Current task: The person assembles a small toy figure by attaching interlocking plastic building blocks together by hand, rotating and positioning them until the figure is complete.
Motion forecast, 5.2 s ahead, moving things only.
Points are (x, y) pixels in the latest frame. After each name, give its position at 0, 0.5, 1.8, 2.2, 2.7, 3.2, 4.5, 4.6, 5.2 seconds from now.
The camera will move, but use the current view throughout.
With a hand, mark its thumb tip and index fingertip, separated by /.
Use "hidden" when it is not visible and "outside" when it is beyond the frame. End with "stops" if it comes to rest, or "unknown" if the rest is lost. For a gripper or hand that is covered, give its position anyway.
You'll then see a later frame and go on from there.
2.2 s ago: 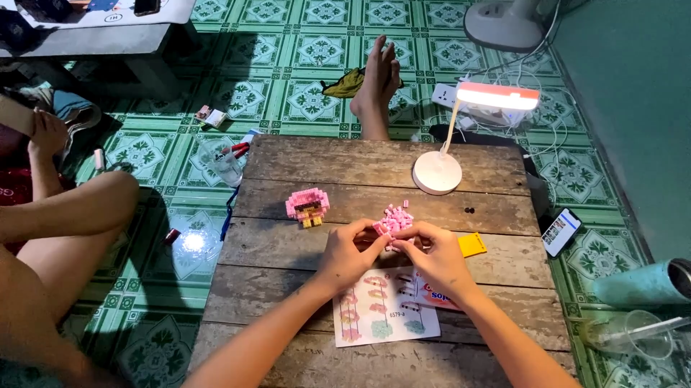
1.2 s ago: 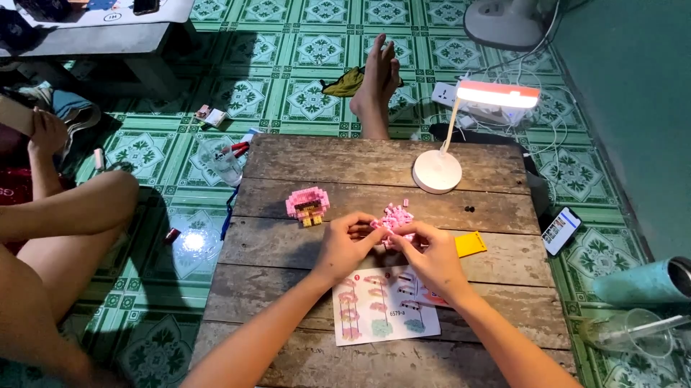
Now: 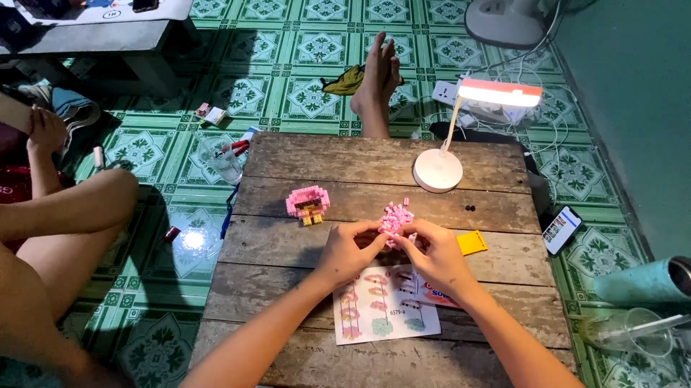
small pink block piece: (385, 231) (385, 230) (384, 238) (369, 224) (376, 227) (390, 241) (382, 225) (382, 223) (392, 236)
left hand: (386, 237)/(385, 229) (382, 233)/(376, 230) (384, 248)/(389, 249) (372, 224)/(375, 231) (376, 228)/(381, 231) (387, 242)/(387, 237) (384, 231)/(386, 224) (383, 229)/(385, 221) (389, 243)/(390, 236)
right hand: (398, 240)/(393, 238) (394, 245)/(390, 237) (412, 232)/(405, 223) (414, 257)/(415, 252) (414, 245)/(411, 241) (400, 247)/(392, 239) (411, 234)/(413, 231) (410, 231)/(409, 229) (396, 241)/(393, 236)

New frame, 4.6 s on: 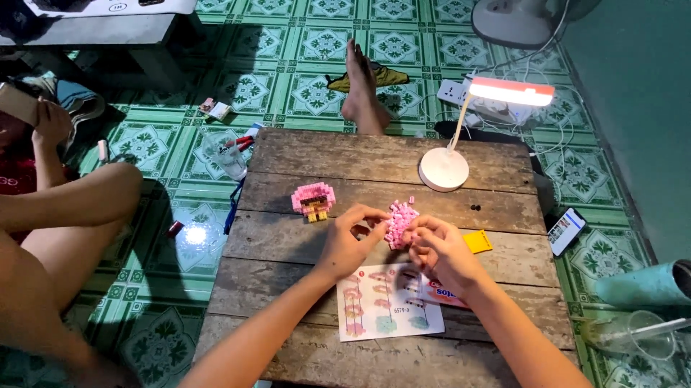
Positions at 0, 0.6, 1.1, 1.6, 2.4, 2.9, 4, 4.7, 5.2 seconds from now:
pink and yellow block figure: (314, 200) (314, 200) (314, 200) (314, 200) (314, 200) (314, 200) (347, 215) (391, 243) (397, 241)
small pink block piece: (385, 220) (396, 233) (397, 244) (399, 243) (423, 230) (498, 214) hidden (505, 213) (505, 213)
left hand: (386, 226)/(388, 218) (392, 240)/(393, 234) (393, 250)/(395, 241) (390, 248)/(394, 240) (392, 247)/(395, 237) (393, 237)/(399, 228) (353, 210)/(358, 193) (390, 244)/(395, 217) (388, 249)/(397, 214)
right hand: (413, 228)/(413, 226) (400, 238)/(396, 233) (402, 249)/(402, 244) (404, 251)/(404, 247) (419, 244)/(422, 239) (497, 216)/(497, 216) (484, 201)/(492, 186) (386, 267)/(379, 234) (390, 264)/(384, 222)

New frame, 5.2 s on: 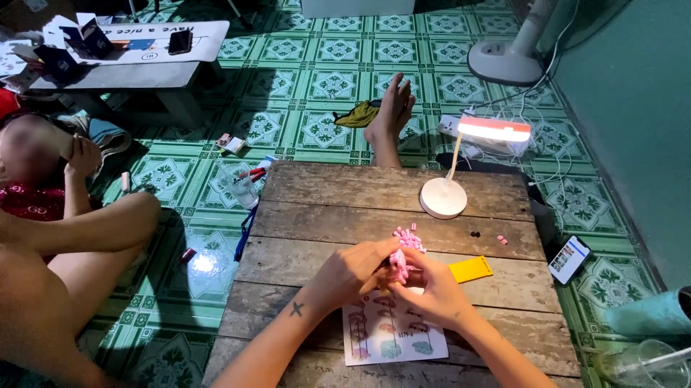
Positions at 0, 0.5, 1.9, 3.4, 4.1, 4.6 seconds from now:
pink and yellow block figure: (398, 266) (404, 253) (327, 222) stops
dark and pink block strip: hidden (381, 255) (309, 208) (372, 258) (381, 264) (380, 262)
left hand: (391, 275)/(398, 241) (379, 270)/(394, 239) (316, 217)/(308, 204) (381, 260)/(393, 253) (390, 268)/(396, 262) (391, 271)/(395, 261)
right hand: (393, 290)/(387, 249) (405, 275)/(400, 248) (402, 271)/(396, 254) (397, 275)/(392, 268) (404, 265)/(394, 263) (406, 266)/(396, 260)

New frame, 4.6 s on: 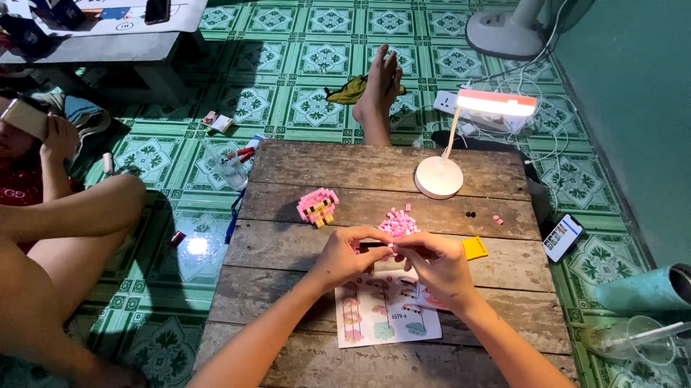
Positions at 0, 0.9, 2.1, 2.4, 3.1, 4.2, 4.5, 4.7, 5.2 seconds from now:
dark and pink block strip: (376, 245) (382, 250) (388, 240) stops
left hand: (387, 254)/(391, 244) (391, 255)/(392, 248) (381, 233)/(391, 244) (381, 235)/(386, 232) (386, 245)/(393, 249) (384, 268)/(373, 268) (386, 255)/(387, 235) (389, 249)/(396, 242) (381, 240)/(387, 234)

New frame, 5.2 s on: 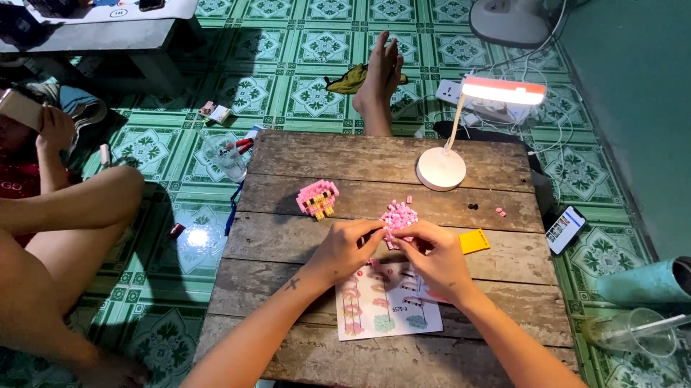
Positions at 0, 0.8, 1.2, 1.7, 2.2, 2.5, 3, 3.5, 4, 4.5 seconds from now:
dark and pink block strip: (387, 234) (387, 228) (385, 234) (381, 227) (388, 231) (387, 231) (380, 226) (386, 227) (390, 233) (377, 223)
right hand: (398, 242)/(390, 234) (404, 234)/(398, 227) (393, 246)/(389, 240) (408, 230)/(400, 222) (400, 235)/(392, 227) (401, 237)/(394, 233) (393, 246)/(393, 239) (403, 233)/(403, 222) (396, 240)/(392, 234) (397, 238)/(392, 237)

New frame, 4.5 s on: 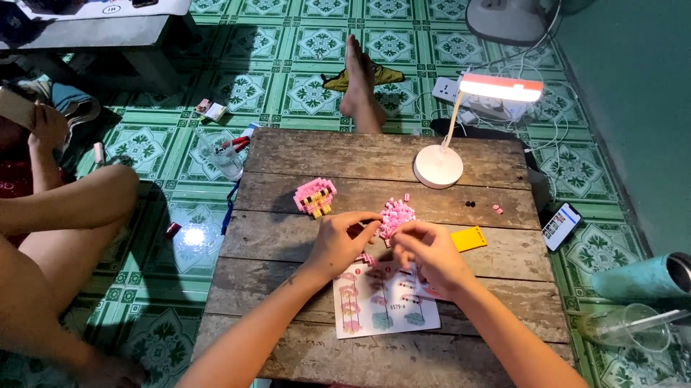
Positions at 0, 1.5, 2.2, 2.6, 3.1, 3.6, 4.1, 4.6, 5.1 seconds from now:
dark and pink block strip: (376, 222) (385, 228) (389, 229) (387, 230) (385, 224) (388, 229) (379, 224) (387, 230) (391, 234)
left hand: (374, 224)/(381, 219) (386, 230)/(388, 225) (382, 232)/(392, 225) (382, 234)/(390, 225) (379, 229)/(384, 221) (383, 232)/(388, 228) (375, 224)/(382, 220) (384, 234)/(387, 227) (388, 240)/(391, 235)
right hand: (395, 237)/(390, 235) (418, 223)/(410, 223) (391, 238)/(393, 234) (389, 248)/(391, 245) (400, 224)/(397, 226) (392, 236)/(391, 231) (387, 244)/(385, 240) (392, 237)/(387, 229) (395, 240)/(389, 235)

